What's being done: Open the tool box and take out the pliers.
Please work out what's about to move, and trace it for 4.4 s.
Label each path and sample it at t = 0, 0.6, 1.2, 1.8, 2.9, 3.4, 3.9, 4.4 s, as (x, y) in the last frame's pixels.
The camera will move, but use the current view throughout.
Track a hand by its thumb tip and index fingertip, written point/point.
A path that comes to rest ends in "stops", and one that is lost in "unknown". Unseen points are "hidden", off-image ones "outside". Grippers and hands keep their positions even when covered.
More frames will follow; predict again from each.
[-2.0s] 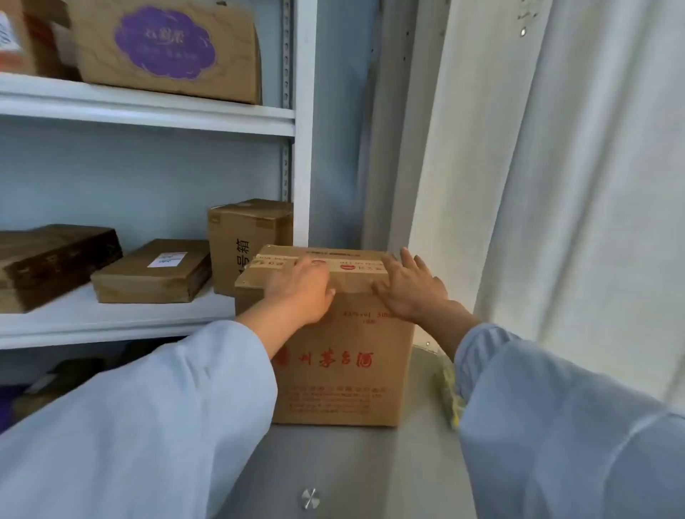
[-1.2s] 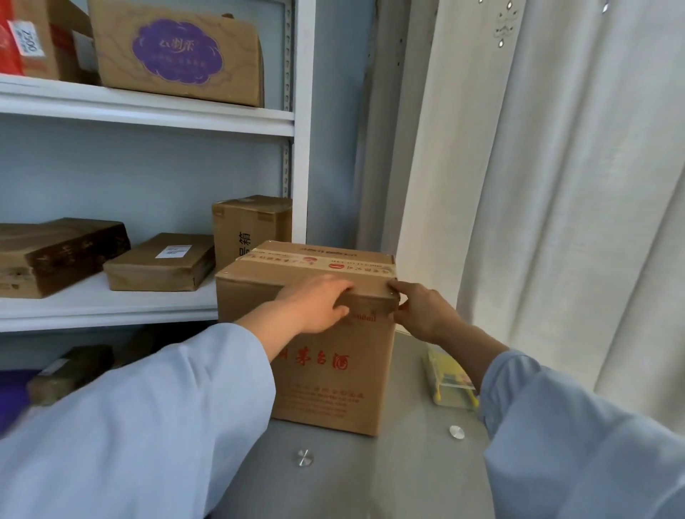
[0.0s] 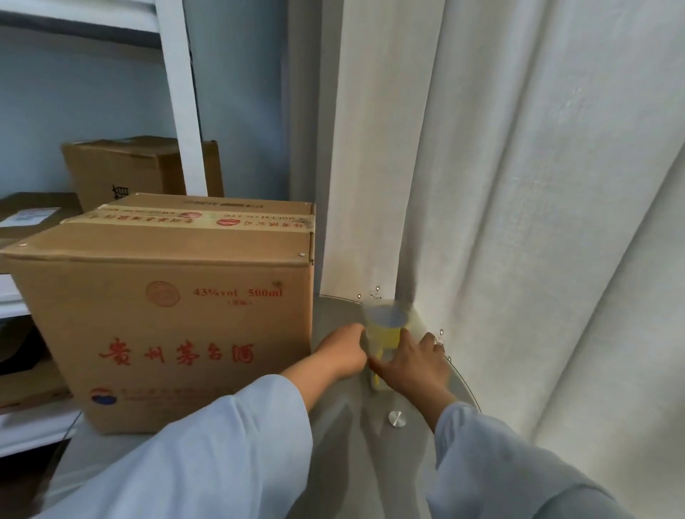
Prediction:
clear plastic tool box: (385, 353) (384, 389) (380, 389) (379, 387) (365, 388) (370, 384) (366, 388) (365, 395)
clear plastic lid: (386, 326) (381, 363) (379, 366) (378, 359) (397, 357) (410, 370) (424, 385) (424, 385)
yellow tape roll: (384, 326) (373, 352) (370, 354) (366, 348) (353, 350) (356, 348) (361, 348) (354, 342)
left hand: (354, 348)/(360, 332) (361, 372)/(361, 361) (368, 375)/(355, 366) (353, 367)/(358, 361) (348, 367)/(352, 362) (346, 365)/(348, 348) (351, 351)/(347, 347) (352, 349)/(344, 342)
right hand: (365, 357)/(402, 339) (360, 387)/(392, 362) (355, 391)/(396, 354) (347, 376)/(383, 340) (367, 322)/(363, 307) (404, 340)/(401, 323) (379, 363)/(382, 346) (375, 365)/(375, 353)

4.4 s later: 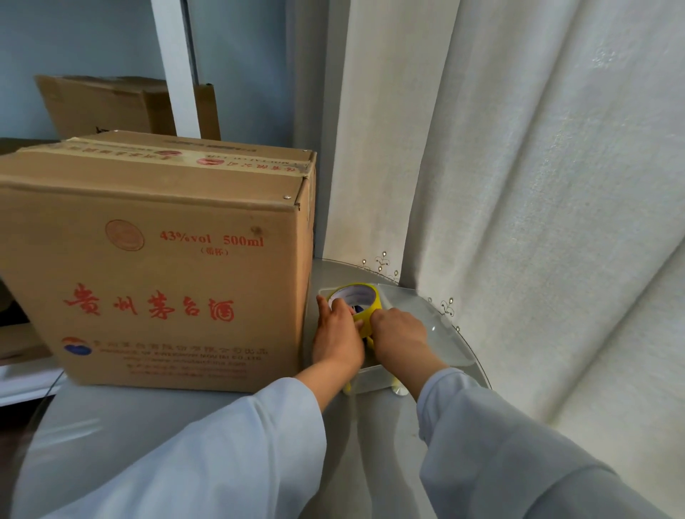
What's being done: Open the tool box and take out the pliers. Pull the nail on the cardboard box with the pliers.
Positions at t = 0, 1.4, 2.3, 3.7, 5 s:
cardboard box with red lettering: (158, 262) (158, 262) (158, 262) (127, 306) (99, 313)
clear plastic tool box: (366, 362) (363, 382) (363, 382) (363, 382) (367, 350)
yellow-handled pliers: (370, 342) (387, 230) (210, 204) (265, 174) (361, 258)
yellow tape roll: (356, 306) (334, 361) stops
left hand: (354, 314)/(346, 307) (392, 231)/(386, 253) (260, 185)/(259, 207) (290, 203)/(268, 149) (367, 265)/(338, 243)
right hand: (378, 332)/(377, 320) (401, 226)/(393, 226) (273, 230)/(230, 184) (282, 257)/(318, 242) (357, 312)/(367, 277)

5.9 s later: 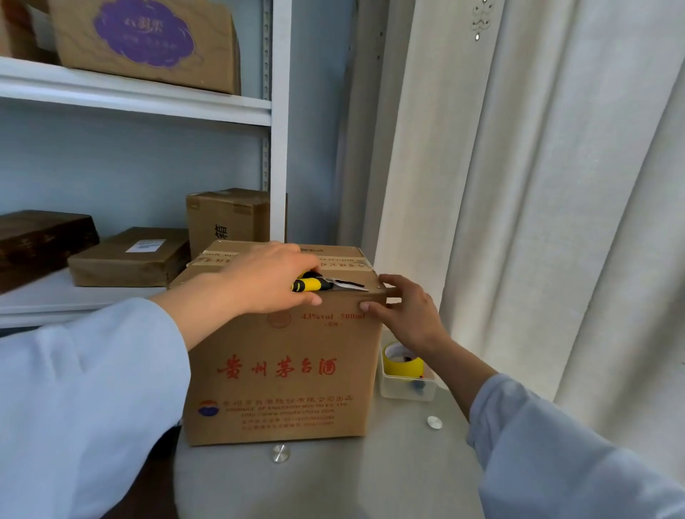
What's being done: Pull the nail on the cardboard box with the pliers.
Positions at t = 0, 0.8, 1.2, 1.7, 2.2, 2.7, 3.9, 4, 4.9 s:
cardboard box with red lettering: (283, 342) (254, 340) (280, 342) stops
yellow-handled pliers: (319, 284) (307, 286) (325, 288) (328, 284) (333, 286) (336, 290) (330, 284) (331, 284) (344, 302)
left hand: (328, 298)/(326, 268) (314, 298)/(326, 267) (331, 299)/(343, 266) (333, 294)/(348, 264) (338, 294)/(352, 264) (344, 297)/(351, 269) (337, 294)/(344, 261) (335, 295)/(347, 261) (352, 307)/(341, 280)
right hand: (359, 300)/(379, 271) (325, 313)/(346, 257) (357, 317)/(366, 263) stops

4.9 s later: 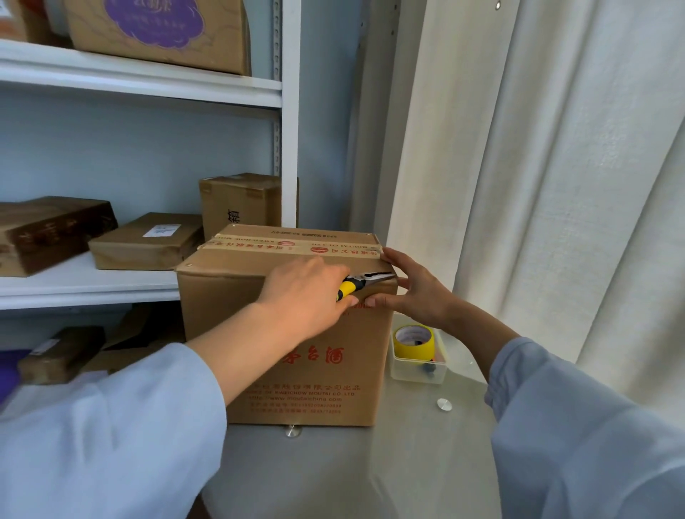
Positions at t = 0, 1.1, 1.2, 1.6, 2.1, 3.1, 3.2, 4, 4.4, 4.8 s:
left hand: (362, 289)/(351, 262) (367, 291)/(351, 277) (365, 293)/(350, 275) (356, 288)/(356, 255) (359, 291)/(351, 273) (354, 292)/(352, 269) (354, 293)/(349, 270) (353, 291)/(352, 263) (356, 287)/(352, 258) (353, 285)/(349, 263)
right hand: (363, 298)/(378, 247) (365, 298)/(379, 248) (365, 299)/(378, 248) (360, 299)/(376, 247) (362, 298)/(377, 248) (360, 296)/(375, 244) (359, 296)/(376, 243) (403, 262)/(379, 259) (396, 261)/(379, 260) (396, 263)/(380, 261)

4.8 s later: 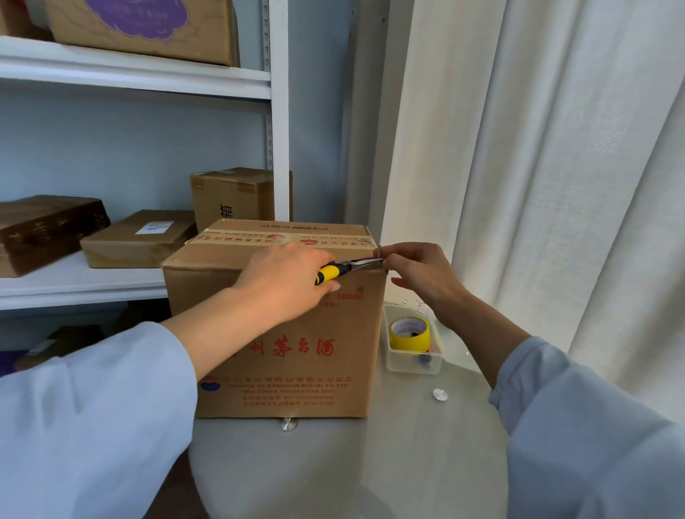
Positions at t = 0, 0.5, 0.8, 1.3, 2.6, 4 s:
yellow-handled pliers: (338, 270) (336, 272) (333, 272) (326, 269) (370, 259) (334, 301)
silver nail: (380, 256) (374, 252) (373, 254) (370, 257) (419, 226) (409, 393)
left hand: (343, 277)/(340, 255) (344, 282)/(330, 277) (338, 279)/(336, 239) (332, 281)/(328, 273) (362, 270)/(354, 250) (323, 307)/(326, 278)
right hand: (387, 253)/(371, 252) (380, 248)/(377, 240) (375, 239)/(365, 241) (367, 243)/(363, 244) (433, 212)/(424, 214) (416, 286)/(414, 272)

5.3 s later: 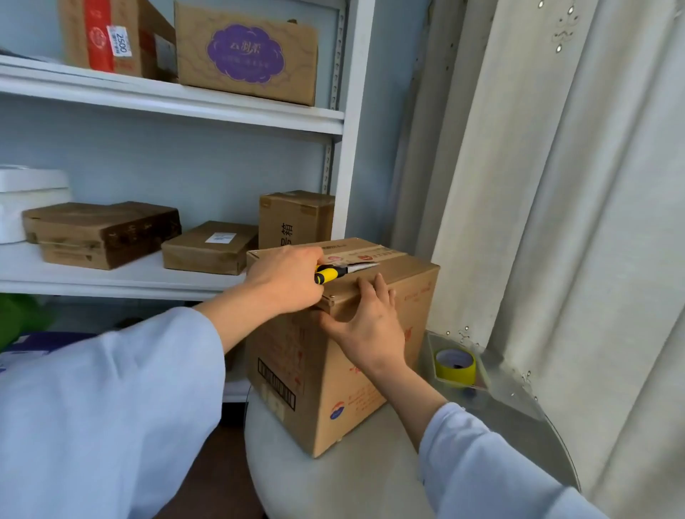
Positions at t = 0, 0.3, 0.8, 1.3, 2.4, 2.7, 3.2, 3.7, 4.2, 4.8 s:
cardboard box with red lettering: (340, 342) (323, 342) (338, 326) (343, 330) stops
yellow-handled pliers: (336, 272) (317, 285) (355, 280) (370, 279) (371, 292) (376, 289) (381, 304) (373, 289) (384, 302) (376, 292)
silver nail: (306, 271) (306, 271) (306, 271) (420, 288) (428, 293) (431, 294) (428, 290) (426, 290) stops
left hand: (316, 281)/(324, 261) (306, 292)/(321, 276) (348, 288)/(362, 272) (363, 287)/(370, 278) (370, 301)/(369, 271) (371, 296)/(374, 283) (371, 309)/(372, 285) (365, 292)/(369, 279) (356, 310)/(363, 293) (368, 296)/(373, 281)
right hand: (317, 307)/(357, 272) (362, 319)/(381, 275) (380, 316)/(400, 271) (386, 315)/(406, 271) stops

